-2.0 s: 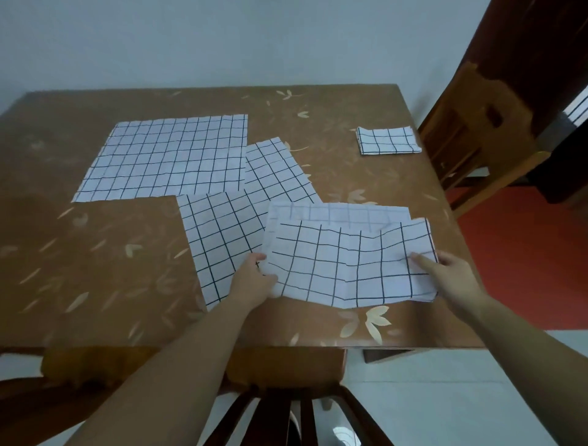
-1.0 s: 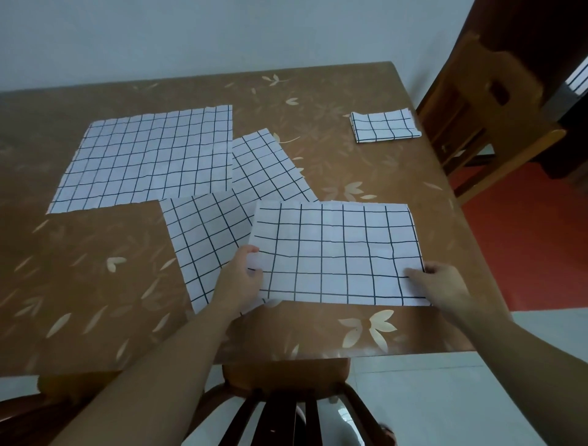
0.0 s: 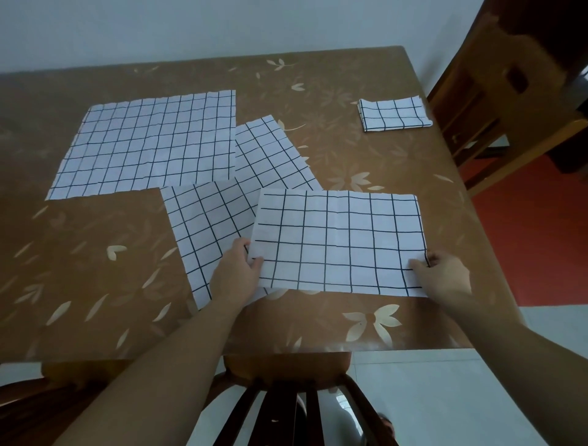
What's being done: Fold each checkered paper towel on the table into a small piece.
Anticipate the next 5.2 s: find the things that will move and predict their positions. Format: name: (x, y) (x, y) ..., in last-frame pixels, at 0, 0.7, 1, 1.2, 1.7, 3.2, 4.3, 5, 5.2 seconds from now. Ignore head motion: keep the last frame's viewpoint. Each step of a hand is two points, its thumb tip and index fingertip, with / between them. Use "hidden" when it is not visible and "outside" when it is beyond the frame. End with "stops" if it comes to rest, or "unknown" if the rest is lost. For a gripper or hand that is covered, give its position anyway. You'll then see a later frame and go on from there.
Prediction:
white checkered paper towel: (338, 241) (343, 245) (344, 245) (344, 244) (347, 246) (337, 279) (361, 270) (362, 262) (365, 251)
left hand: (261, 253)/(247, 240) (342, 270)/(335, 240) (308, 268)/(295, 238) (348, 295)/(350, 274) (360, 304)/(349, 282) (280, 249)/(266, 243) (290, 243)/(288, 227) (290, 234)/(288, 225) (313, 218)/(308, 223)
right hand: (413, 260)/(421, 265) (356, 272)/(360, 241) (383, 271)/(391, 238) (371, 282)/(374, 254) (372, 294)/(374, 296) (396, 244)/(390, 246) (427, 227)/(429, 230) (434, 232)/(438, 232) (436, 242)/(442, 234)

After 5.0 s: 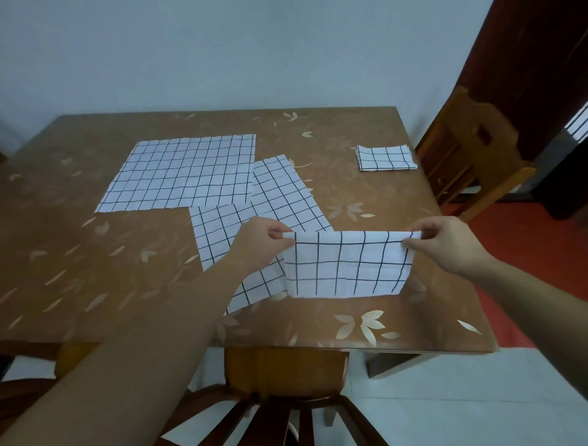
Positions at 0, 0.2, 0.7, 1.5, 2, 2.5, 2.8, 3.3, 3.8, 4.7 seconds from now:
white checkered paper towel: (348, 263) (349, 253) (346, 253) (354, 295) (347, 295) (353, 296) stops
left hand: (293, 238)/(291, 232) (310, 224)/(306, 228) (324, 228)/(321, 232) (309, 277)/(306, 279) (303, 277)/(299, 277) (327, 266)/(329, 252) (329, 269)/(325, 248) (339, 281)/(338, 258) (350, 305)/(348, 278) (366, 349)/(360, 308)
right hand: (404, 243)/(407, 242) (406, 249)/(410, 244) (350, 220)/(373, 228) (377, 247)/(379, 254) (343, 265)/(343, 254) (322, 276)/(327, 253) (364, 281)/(378, 259) (338, 294)/(352, 271) (375, 313)/(391, 286) (384, 330)/(384, 339)

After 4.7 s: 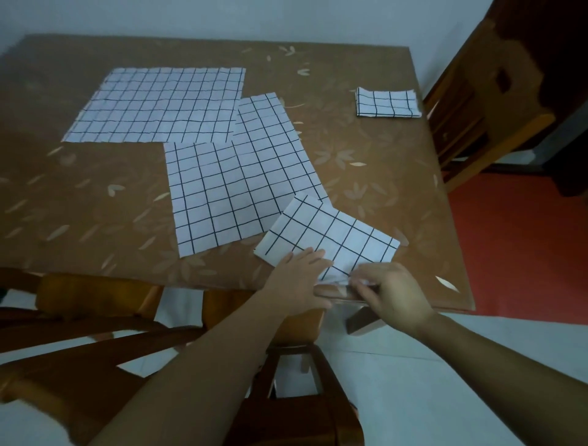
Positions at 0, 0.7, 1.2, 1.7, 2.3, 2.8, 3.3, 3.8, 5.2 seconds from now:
white checkered paper towel: (327, 244) (314, 198) (308, 222) (311, 205) (313, 224) (311, 219) (308, 219) (301, 244) (308, 222)
left hand: (333, 297)/(334, 257) (291, 182)/(284, 194) (270, 194)/(249, 178) (269, 207)/(269, 201) (301, 190)/(301, 194) (300, 193)/(299, 187) (290, 175)/(297, 184) (313, 185)/(287, 213) (279, 226)/(278, 231)
right hand: (354, 279)/(353, 288) (369, 172)/(350, 181) (348, 199)/(365, 167) (362, 188)/(351, 181) (341, 193)/(341, 188) (338, 173)/(329, 177) (331, 171)/(323, 174) (284, 172)/(288, 175) (339, 190)/(335, 201)

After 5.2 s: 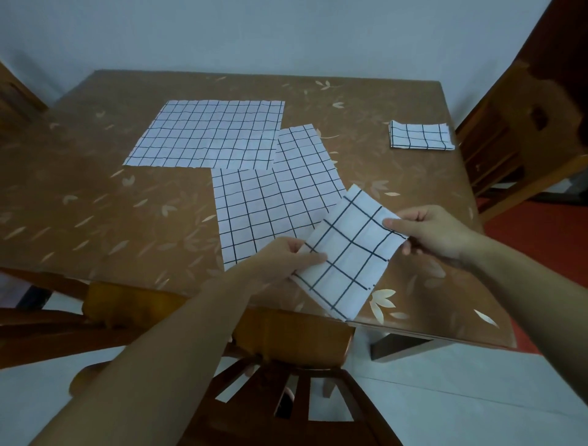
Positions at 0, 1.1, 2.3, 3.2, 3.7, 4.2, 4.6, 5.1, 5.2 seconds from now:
white checkered paper towel: (350, 251) (322, 278) (334, 278) stops
white checkered paper towel: (278, 191) (278, 191) (278, 191) (270, 190) (224, 191) (188, 212) (146, 210) (121, 200) (119, 201)
left hand: (326, 255)/(324, 259) (268, 278)/(272, 273) (194, 210)/(206, 192) (200, 207)/(212, 197) (170, 194)/(182, 193) (116, 182)/(132, 180) (89, 197)/(105, 189) (16, 158)/(38, 162) (5, 176)/(33, 163)
right hand: (384, 224)/(380, 235) (350, 285)/(353, 297) (219, 226)/(245, 212) (199, 219)/(231, 214) (154, 205)/(164, 209) (151, 217)/(183, 194) (45, 255)/(95, 208) (77, 205)/(96, 209) (87, 193)/(90, 183)

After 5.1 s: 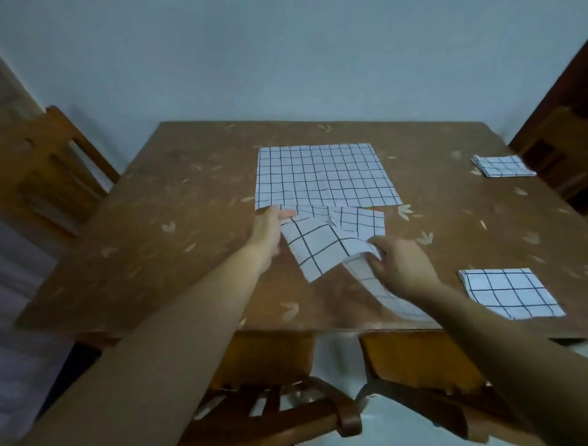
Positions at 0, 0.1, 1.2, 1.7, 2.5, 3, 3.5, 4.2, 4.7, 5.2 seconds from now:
white checkered paper towel: (345, 244) (351, 244) (294, 217) (285, 206) (290, 277) (282, 261) (278, 258) (269, 240) (268, 231) (280, 244)
left hand: (284, 212)/(303, 214) (290, 231)/(308, 216) (246, 173)/(248, 177) (214, 166)/(222, 173) (232, 225)/(233, 215) (218, 219)/(215, 203) (267, 252)/(270, 238) (270, 291)/(267, 265) (246, 261)/(235, 271) (228, 247)/(219, 246)
right hand: (365, 250)/(371, 253) (405, 237)/(389, 229) (347, 175)/(340, 182) (305, 199)/(306, 205) (314, 251)/(322, 257) (325, 237)/(323, 245) (304, 247)/(317, 260) (308, 264)/(305, 264) (302, 283)/(305, 238) (326, 245)/(325, 249)

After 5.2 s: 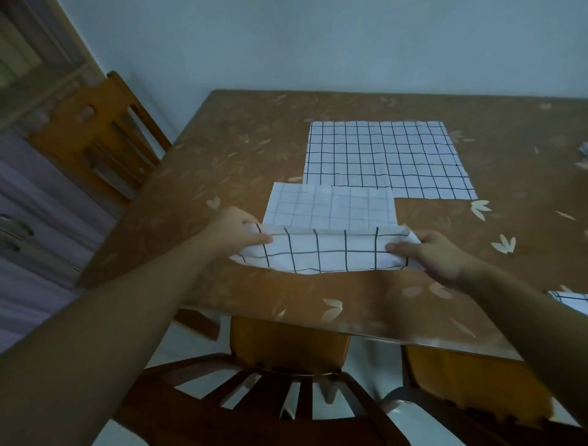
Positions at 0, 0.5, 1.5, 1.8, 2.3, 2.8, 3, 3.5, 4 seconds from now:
white checkered paper towel: (328, 235) (347, 246) (338, 244) stops
left hand: (274, 236)/(263, 233) (280, 241)/(280, 238) (285, 235)/(276, 209) (284, 233)/(277, 211) (284, 230)/(275, 213) (293, 229)/(285, 205) (333, 254)/(338, 230) (293, 254)/(293, 231) (333, 274)/(333, 264)
right hand: (387, 247)/(384, 250) (403, 241)/(407, 246) (391, 254)/(399, 260) (394, 257)/(399, 262) (393, 254)/(399, 261) (397, 245)/(414, 265) (362, 249)/(371, 232) (374, 270)/(386, 248) (374, 291)/(377, 292)

